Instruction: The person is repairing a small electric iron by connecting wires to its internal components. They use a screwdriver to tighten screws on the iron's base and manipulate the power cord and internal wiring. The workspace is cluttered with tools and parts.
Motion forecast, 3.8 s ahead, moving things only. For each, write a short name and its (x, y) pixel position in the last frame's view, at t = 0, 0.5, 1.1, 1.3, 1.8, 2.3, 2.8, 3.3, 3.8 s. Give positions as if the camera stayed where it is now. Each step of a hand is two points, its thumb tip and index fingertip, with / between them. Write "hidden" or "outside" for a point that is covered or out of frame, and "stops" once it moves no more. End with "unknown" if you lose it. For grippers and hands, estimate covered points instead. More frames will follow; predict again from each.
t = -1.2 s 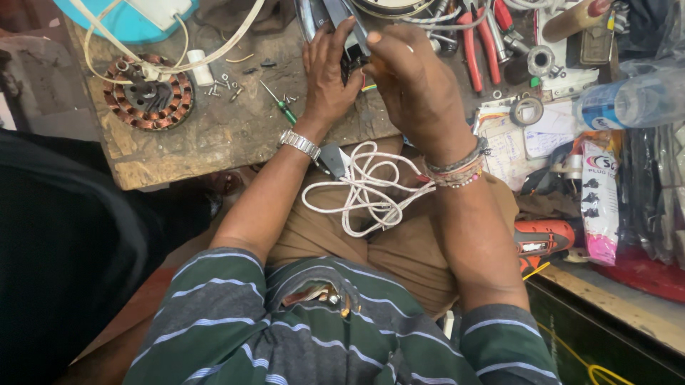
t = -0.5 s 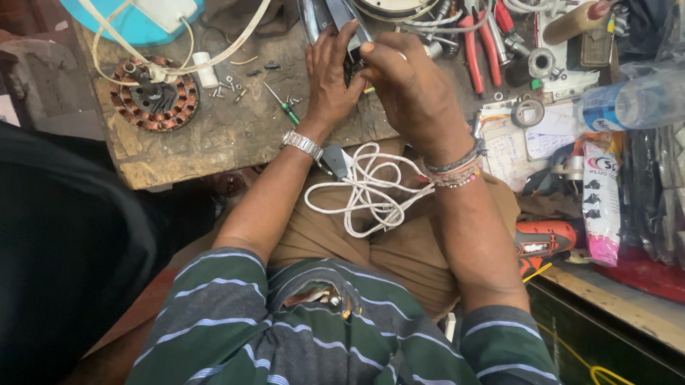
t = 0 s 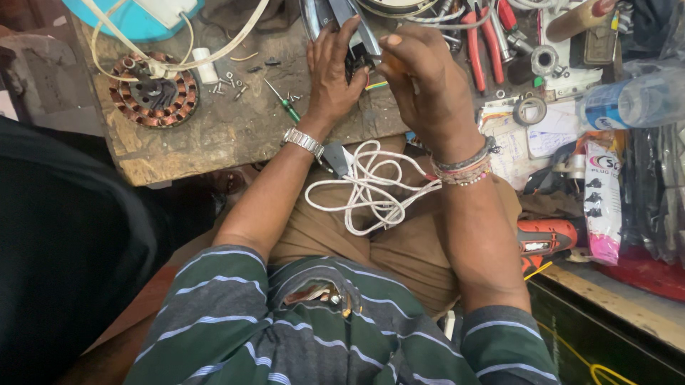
orange-handled screwdriver: (392, 63) (387, 66) (387, 45) (392, 36) (389, 31) (442, 55) (441, 55) (462, 48) (516, 24)
left hand: (367, 72)/(353, 21) (367, 72)/(354, 21) (366, 72)/(355, 20) (367, 71)/(354, 19) (368, 72)/(355, 20) (371, 74)/(355, 19) (373, 80)/(355, 18) (361, 77)/(354, 51) (364, 64)/(358, 74)
right hand: (379, 68)/(397, 37) (377, 68)/(391, 39) (373, 50)/(390, 2) (386, 54)/(399, 8) (389, 42)/(394, 1) (441, 53)/(476, 22) (435, 55)/(467, 20) (463, 45)/(505, 17) (527, 35)/(602, 4)

